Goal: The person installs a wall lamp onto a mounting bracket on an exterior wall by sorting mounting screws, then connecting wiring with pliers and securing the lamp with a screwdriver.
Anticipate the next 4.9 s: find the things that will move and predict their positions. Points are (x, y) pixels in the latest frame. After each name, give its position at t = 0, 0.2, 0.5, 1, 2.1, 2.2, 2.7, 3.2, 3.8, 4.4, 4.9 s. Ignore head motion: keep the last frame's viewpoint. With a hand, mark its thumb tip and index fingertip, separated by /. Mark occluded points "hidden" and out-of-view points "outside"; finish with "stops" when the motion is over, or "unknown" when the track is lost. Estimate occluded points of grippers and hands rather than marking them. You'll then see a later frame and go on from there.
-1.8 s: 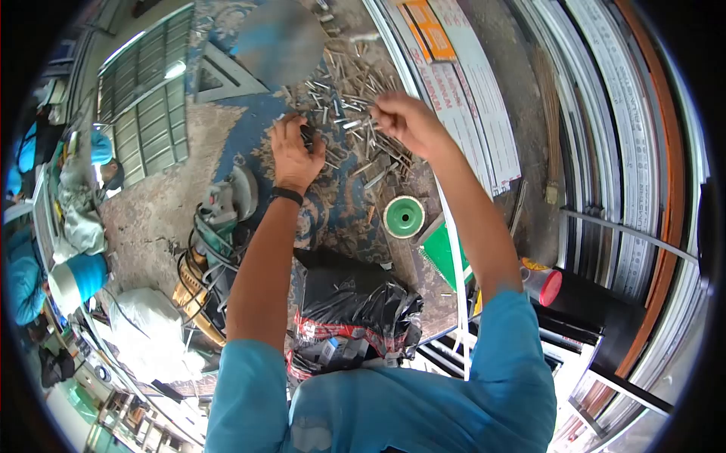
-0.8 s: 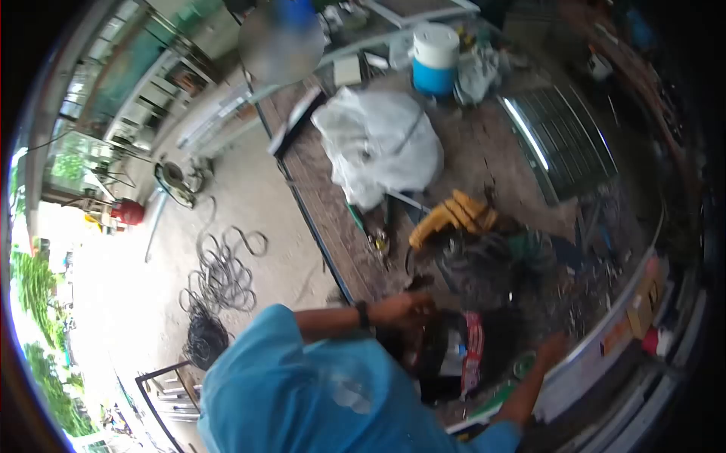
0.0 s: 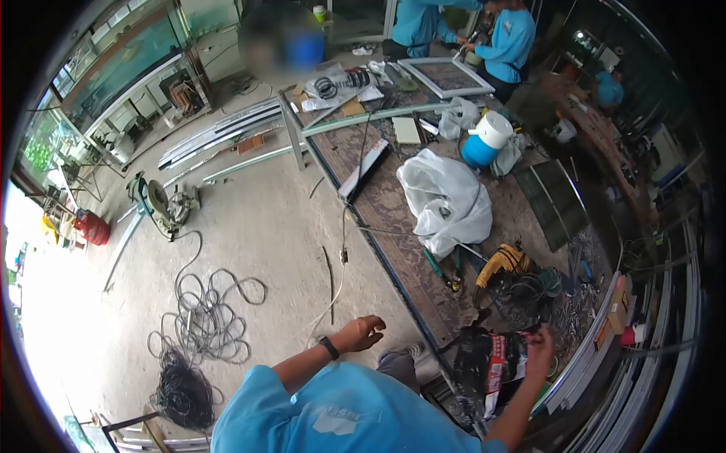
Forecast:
small metal screw: hidden hidden (257, 301) hidden (72, 253) (66, 258) (50, 281) (51, 251) (66, 242) (104, 196) (182, 109)
left hand: (380, 335)/(382, 326) (330, 336)/(332, 326) (249, 301)/(250, 302) (165, 252)/(166, 253) (69, 253)/(71, 256) (64, 259)/(66, 261) (50, 281)/(51, 280) (50, 253)/(50, 253) (63, 240)/(65, 240) (102, 182)/(104, 182) (166, 123)/(169, 124)
right hand: (544, 331)/(546, 326) (403, 333)/(401, 328) (262, 304)/(261, 303) (160, 228)/(161, 227) (73, 252)/(75, 252) (67, 258)/(69, 258) (50, 280)/(52, 280) (51, 251)/(52, 254) (67, 243)/(69, 246) (105, 195)/(105, 197) (183, 106)/(185, 110)

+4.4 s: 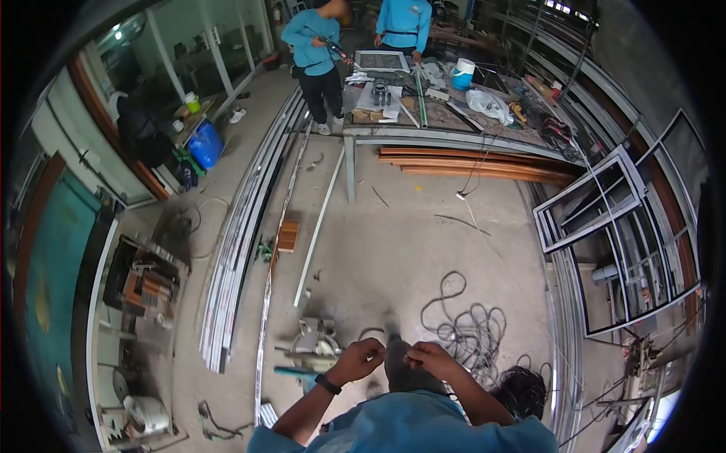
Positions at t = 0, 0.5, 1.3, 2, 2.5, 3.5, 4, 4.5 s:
small metal screw: (405, 359) (353, 162) hidden hidden hidden (308, 28) (348, 22) hidden
left hand: (383, 356)/(382, 353) (329, 204)/(327, 206) (268, 115)/(268, 118) (228, 117)/(226, 120) (242, 71)/(242, 73) (307, 36)/(306, 37) (350, 27)/(351, 28) (383, 22)/(382, 22)
right hand: (409, 353)/(407, 357) (353, 157)/(356, 161) (297, 92)/(296, 94) (251, 66)/(252, 68) (259, 54)/(258, 56) (308, 28)/(309, 29) (348, 22)/(349, 22) (363, 21)/(364, 21)

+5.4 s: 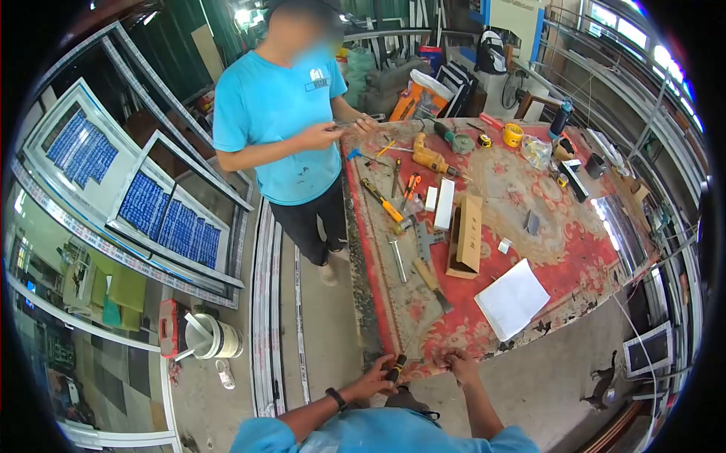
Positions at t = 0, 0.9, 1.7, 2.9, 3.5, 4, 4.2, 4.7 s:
yellow and black screwdriver: (395, 370) (282, 373) (276, 315) (278, 315) (276, 338) (278, 344) (276, 356) (267, 410)
left hand: (391, 383)/(396, 363) (285, 377)/(284, 375) (280, 317)/(276, 317) (284, 314)/(279, 317) (281, 339)/(275, 342) (285, 346)/(280, 349) (282, 358)/(277, 363) (275, 410)/(274, 414)
right hand: (447, 357)/(442, 354) (381, 177)/(382, 183) (386, 133)/(391, 128) (394, 141)/(393, 142) (338, 255)/(345, 257) (338, 255)/(344, 256) (336, 256)/(341, 257) (286, 370)/(293, 369)

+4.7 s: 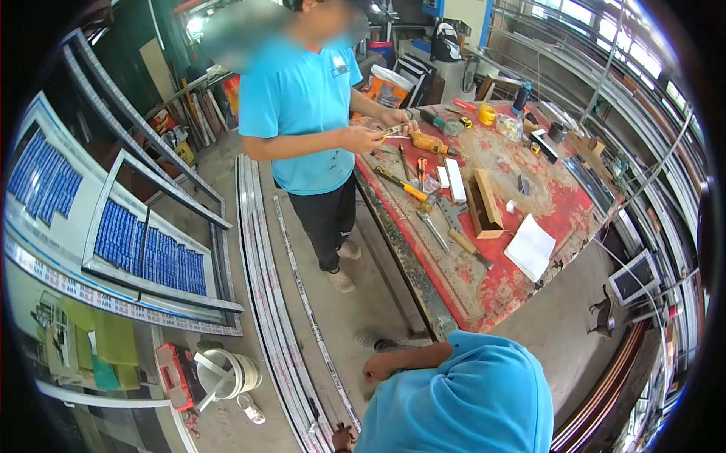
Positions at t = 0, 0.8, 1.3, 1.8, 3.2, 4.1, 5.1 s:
yellow and black screwdriver: (340, 427) (312, 382) (323, 354) (326, 369) outside hidden hidden
left hand: (351, 423)/(350, 427) (322, 386)/(316, 390) (331, 354)/(324, 360) (335, 369)/(334, 380) outside unknown
right hand: (363, 373)/(367, 370) (346, 279)/(350, 280) (361, 263)/(366, 266) (342, 286)/(348, 284) outside unknown

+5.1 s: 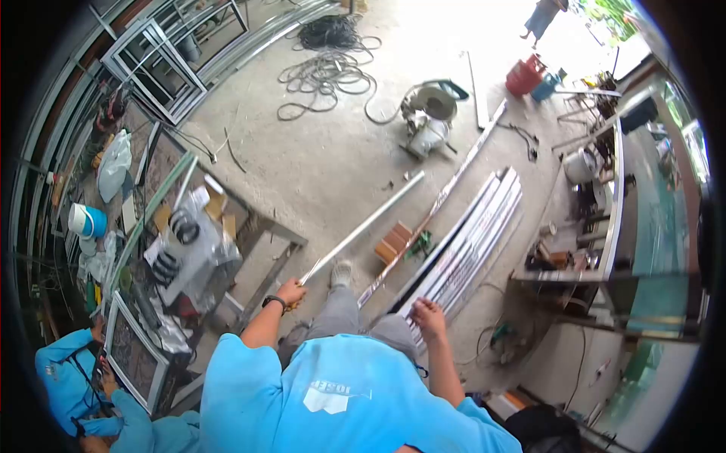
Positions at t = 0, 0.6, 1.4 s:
yellow and black screwdriver: (298, 289) (315, 107) outside
left hand: (309, 288)/(303, 292) (318, 106)/(317, 113) outside
right hand: (419, 303)/(420, 300) (410, 98)/(410, 99) (437, 31)/(439, 34)

